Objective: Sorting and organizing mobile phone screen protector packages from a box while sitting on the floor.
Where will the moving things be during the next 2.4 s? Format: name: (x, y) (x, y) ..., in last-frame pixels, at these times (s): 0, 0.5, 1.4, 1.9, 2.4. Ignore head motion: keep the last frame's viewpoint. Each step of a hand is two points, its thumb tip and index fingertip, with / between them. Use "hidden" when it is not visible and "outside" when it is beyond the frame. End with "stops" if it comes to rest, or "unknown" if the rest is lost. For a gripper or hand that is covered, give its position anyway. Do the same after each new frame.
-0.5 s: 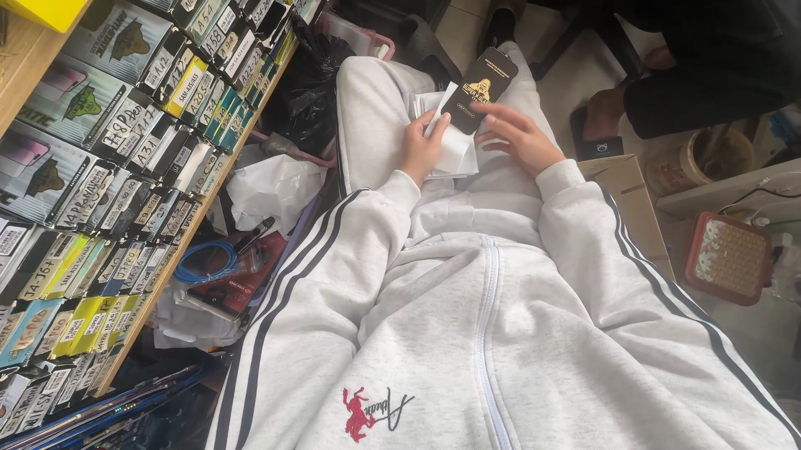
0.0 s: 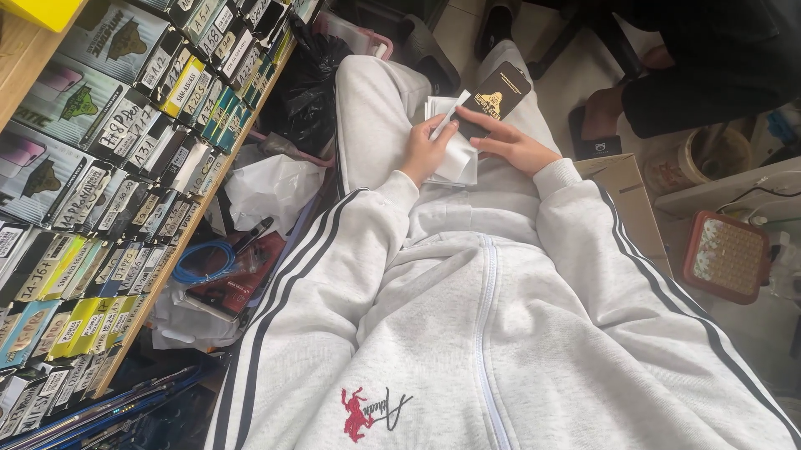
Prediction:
black screen protector with gold print: (493, 95) (496, 102) (503, 92) stops
right hand: (477, 140)/(466, 106) (494, 113)/(499, 72) (511, 87)/(505, 93) stops

